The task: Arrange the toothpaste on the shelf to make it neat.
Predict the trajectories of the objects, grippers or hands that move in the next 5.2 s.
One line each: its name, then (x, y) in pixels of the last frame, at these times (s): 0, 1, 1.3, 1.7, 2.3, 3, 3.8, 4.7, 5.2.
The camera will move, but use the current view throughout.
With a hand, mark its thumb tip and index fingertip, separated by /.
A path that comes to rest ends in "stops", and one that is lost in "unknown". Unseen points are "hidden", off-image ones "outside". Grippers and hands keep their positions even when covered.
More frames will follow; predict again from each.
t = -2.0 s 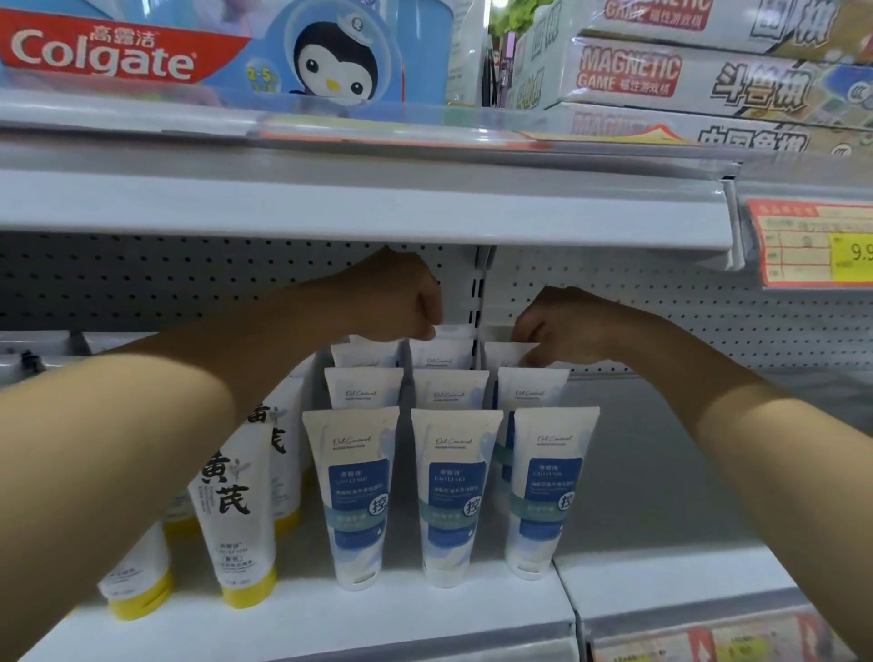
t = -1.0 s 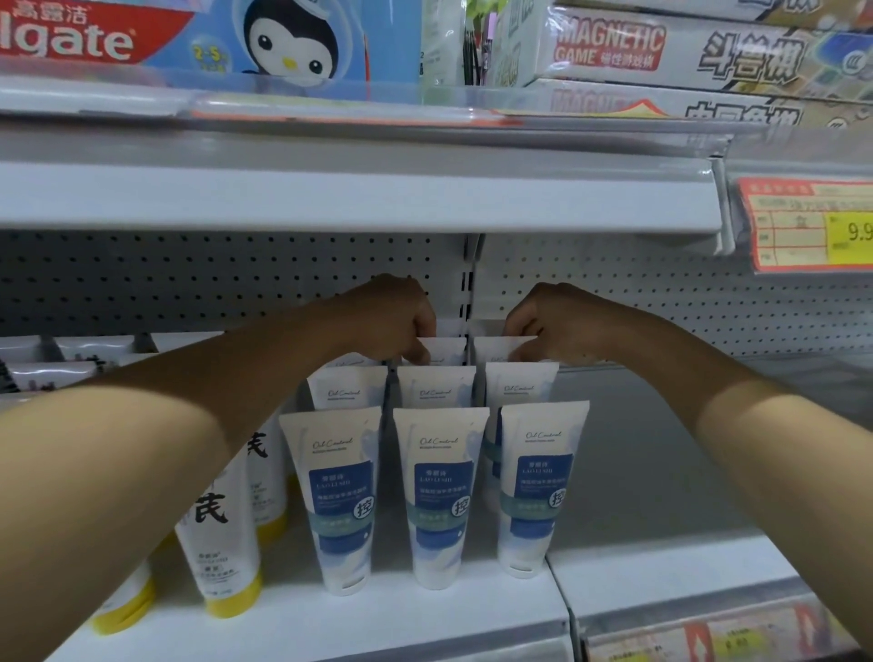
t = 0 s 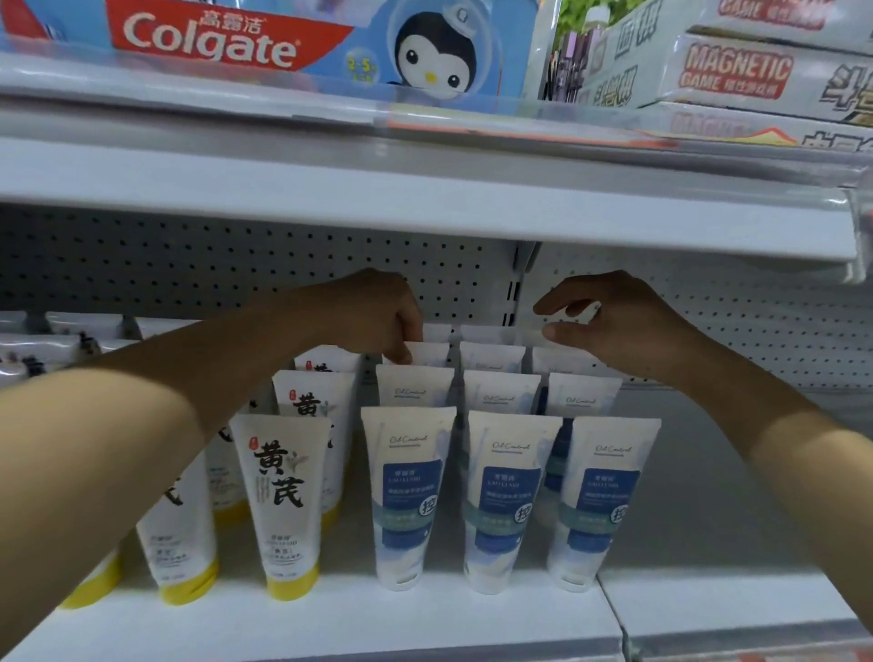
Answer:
white and blue tube: (435, 333) (435, 333) (435, 333) (425, 331) (426, 331) (426, 330) (406, 332) hidden hidden
white tube with yellow cap: (285, 502) (285, 502) (285, 502) (285, 502) (285, 502) (285, 502) (285, 502) (292, 501) (305, 500)
white tube with yellow cap: (177, 525) (177, 525) (177, 525) (177, 525) (177, 525) (177, 525) (177, 525) (177, 525) (100, 530)
left hand: (412, 359)/(416, 350) (395, 313)/(413, 310) (395, 322)/(413, 315) (409, 329)/(410, 317) (409, 330)/(405, 320) (404, 326)/(406, 318) (291, 317)/(307, 302) (154, 405)/(176, 363) (179, 468)/(162, 453)
right hand: (539, 325)/(532, 308) (483, 337)/(477, 326) (482, 337)/(479, 330) (481, 335)/(482, 329) (553, 333)/(539, 322) (552, 347)/(546, 339) (473, 350)/(463, 297) (274, 454)/(284, 437) (287, 452)/(296, 425)

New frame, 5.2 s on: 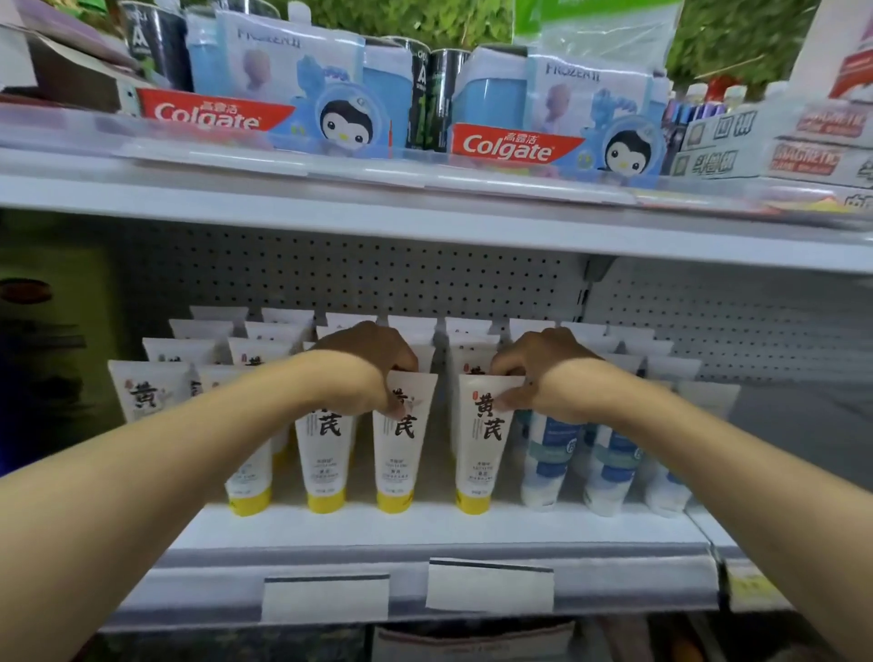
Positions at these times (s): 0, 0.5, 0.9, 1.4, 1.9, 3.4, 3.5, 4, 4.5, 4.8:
left hand: (411, 412)/(406, 400) (417, 411)/(414, 402) (415, 409)/(413, 399) (406, 322)/(409, 325) (408, 371)/(406, 365) (414, 351)/(414, 342) (416, 352)/(416, 343) (415, 353)/(414, 342) (377, 296)/(391, 294) (383, 299)/(396, 298)
right hand: (486, 402)/(479, 387) (516, 340)/(501, 338) (480, 366)/(479, 361) (476, 366)/(479, 371) (479, 365)/(481, 368) (477, 353)/(483, 354) (476, 352)/(480, 351) (476, 349)/(473, 347) (473, 317)/(461, 305) (469, 331)/(466, 324)

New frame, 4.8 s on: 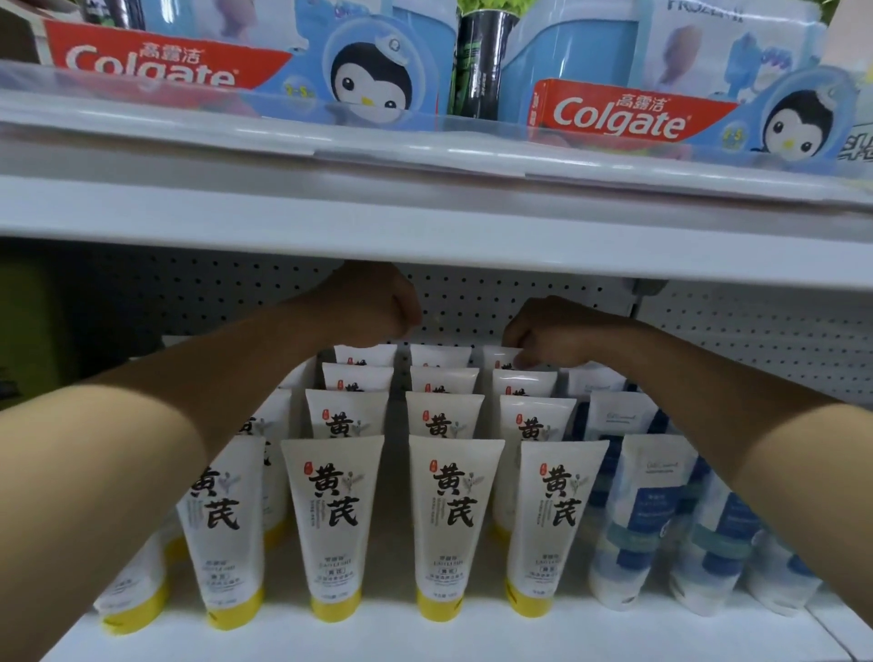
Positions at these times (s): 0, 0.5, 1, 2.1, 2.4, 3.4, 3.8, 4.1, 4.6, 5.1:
white tube with yellow cap: (445, 415) (445, 415) (445, 415) (445, 415) (445, 415) (445, 415) (445, 415) (445, 415) (445, 415) (345, 407)
white tube with yellow cap: (441, 355) (448, 357) (447, 357) (366, 349) stops
left hand: (405, 323)/(420, 321) (441, 358)/(440, 346) (443, 360)/(434, 353) (424, 341)/(431, 329) (408, 337)/(418, 328) (326, 338)/(337, 317) (327, 347)/(338, 322) (331, 354)/(339, 329) (313, 365)/(324, 347) (272, 383)/(289, 354)
right hand: (510, 361)/(503, 350) (500, 361)/(494, 347) (541, 346)/(511, 338) (525, 359)/(525, 367) (523, 357)/(507, 346) (446, 420)/(433, 412) (450, 422)/(437, 417) (450, 420)/(440, 419) (447, 410)/(429, 397) (353, 410)/(350, 404)

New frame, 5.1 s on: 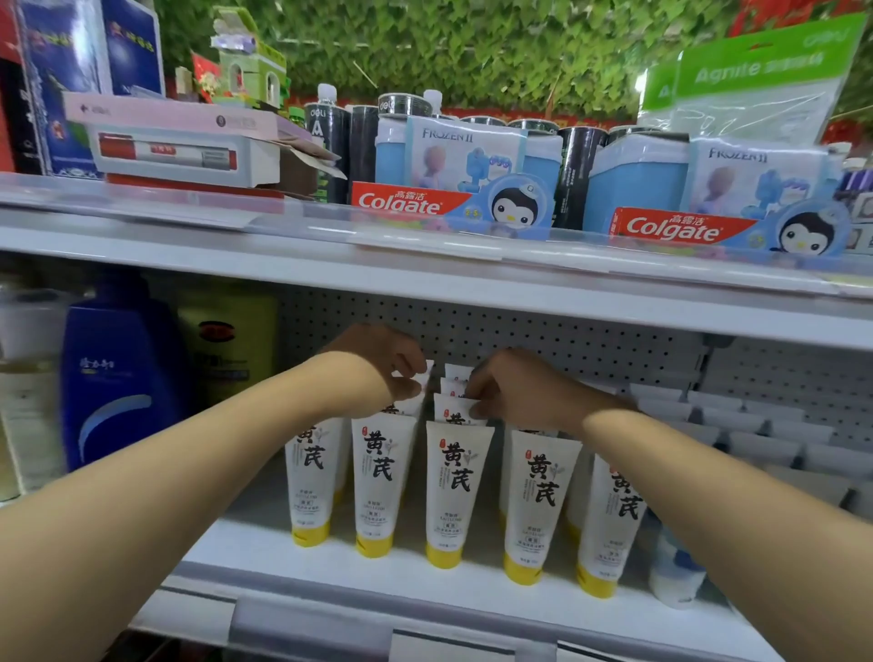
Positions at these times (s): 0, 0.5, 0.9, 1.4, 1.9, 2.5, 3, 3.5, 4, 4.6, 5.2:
white tube with yellow cap: (458, 410) (458, 411) (458, 411) (531, 422) (531, 422) (531, 422) (531, 422) (531, 422) hidden hidden hidden
white tube with yellow cap: (379, 482) (379, 482) (379, 482) (456, 491) stops
white tube with yellow cap: (467, 390) (467, 390) (467, 390) (467, 390) (467, 390) (462, 389) (464, 391) (463, 390) (447, 387) hidden hidden
left hand: (421, 383)/(429, 366) (416, 386)/(423, 371) (431, 403)/(437, 393) (460, 462)/(460, 447) (465, 458)/(465, 440) (364, 364)/(379, 355) (362, 369)/(374, 355) (351, 368)/(359, 353) (284, 376)/(294, 363) (314, 518)/(292, 473) (321, 531)/(312, 488)
right hand: (466, 411)/(462, 408) (465, 413)/(466, 416) (463, 409)/(462, 415) (512, 371)/(494, 368) (524, 376)/(506, 371) (480, 385)/(473, 378) (470, 397)/(465, 387) (472, 396)/(474, 394) (438, 366)/(424, 345) (410, 360)/(399, 343) (378, 345)/(363, 341)

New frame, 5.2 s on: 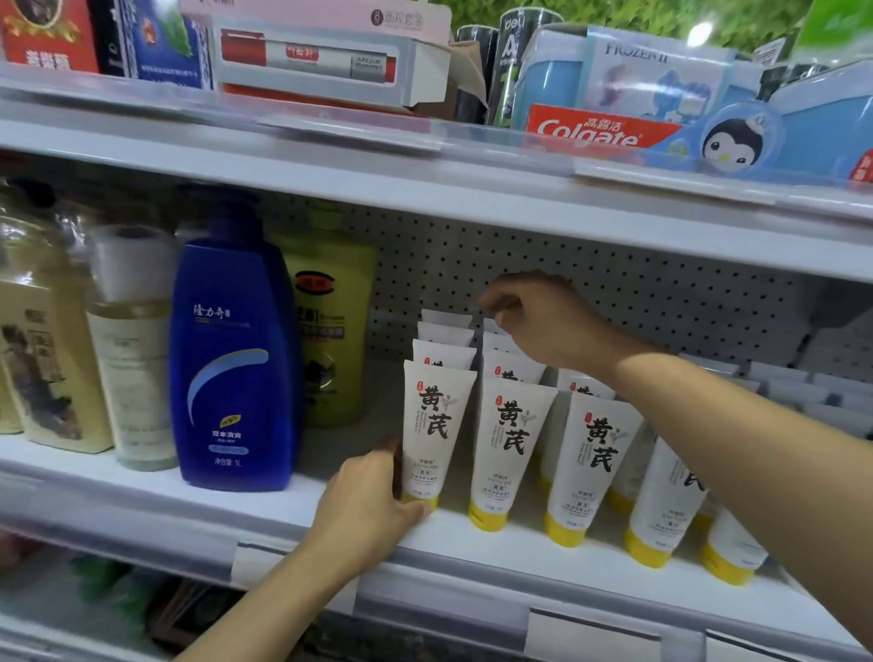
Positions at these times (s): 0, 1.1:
left hand: (436, 502)/(416, 456) (418, 499)/(403, 448)
right hand: (498, 307)/(475, 301) (446, 364)/(460, 364)

